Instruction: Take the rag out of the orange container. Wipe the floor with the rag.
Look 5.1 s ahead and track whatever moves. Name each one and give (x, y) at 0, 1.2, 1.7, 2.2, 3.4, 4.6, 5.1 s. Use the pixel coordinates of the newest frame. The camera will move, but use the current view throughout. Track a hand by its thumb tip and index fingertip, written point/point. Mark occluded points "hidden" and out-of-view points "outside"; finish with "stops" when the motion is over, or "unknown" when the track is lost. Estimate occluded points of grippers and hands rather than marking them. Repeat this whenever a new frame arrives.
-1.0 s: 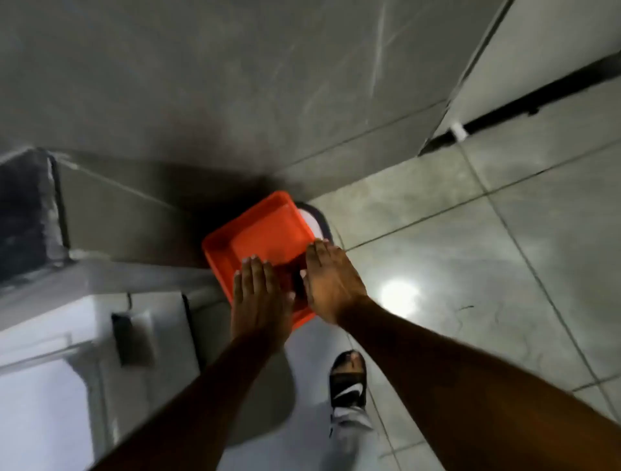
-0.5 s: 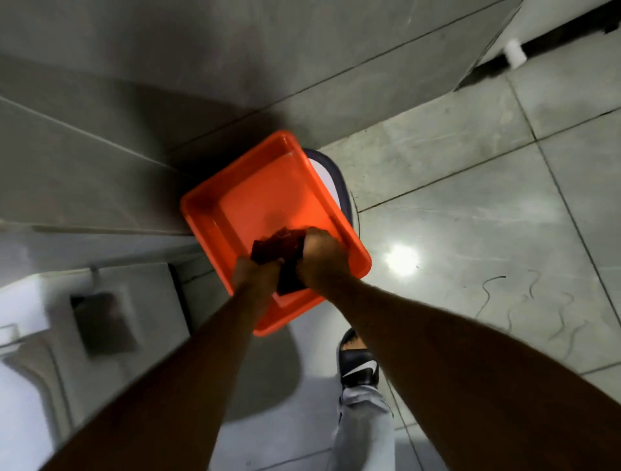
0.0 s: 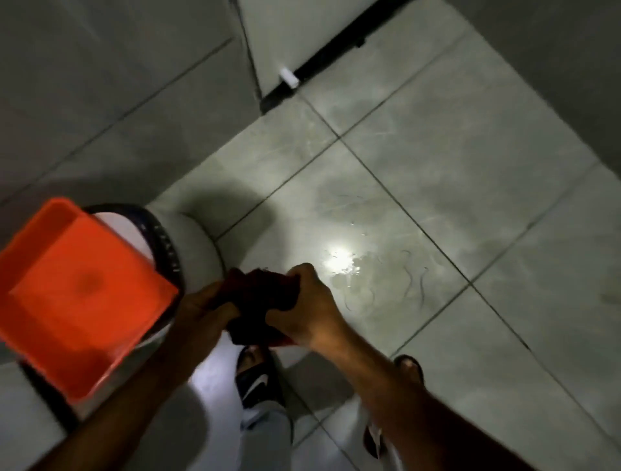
dark red rag: (260, 304) (410, 293) (395, 275) (341, 282) (435, 309) (419, 277) (411, 239)
left hand: (233, 310)/(251, 294) (305, 312)/(291, 263) stops
right hand: (263, 314)/(281, 276) (388, 299)/(400, 276) (373, 284)/(380, 260) (343, 303)/(326, 288) (414, 301)/(435, 294) (397, 274)/(417, 262) (390, 245)/(402, 225)

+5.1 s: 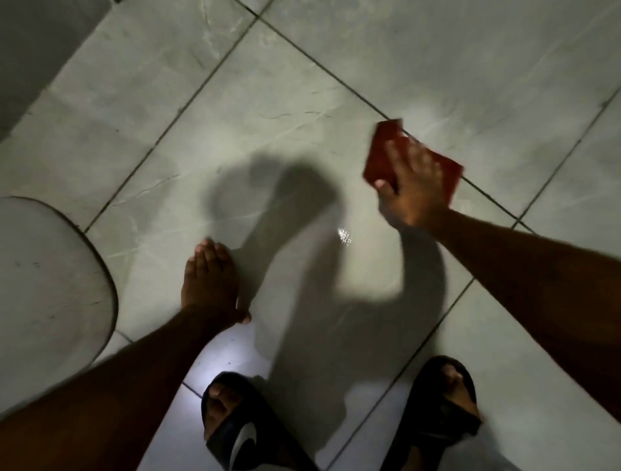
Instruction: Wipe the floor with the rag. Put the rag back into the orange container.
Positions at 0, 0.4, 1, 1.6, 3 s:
dark red rag: (411, 166) (394, 282) (305, 252) (350, 302) outside
left hand: (252, 318)/(215, 242) (253, 320)/(217, 242) (252, 321)/(215, 241) (350, 321)/(318, 314) outside
right hand: (378, 183)/(392, 146) (361, 306)/(374, 262) (288, 285)/(276, 241) (358, 325)/(392, 293) unknown

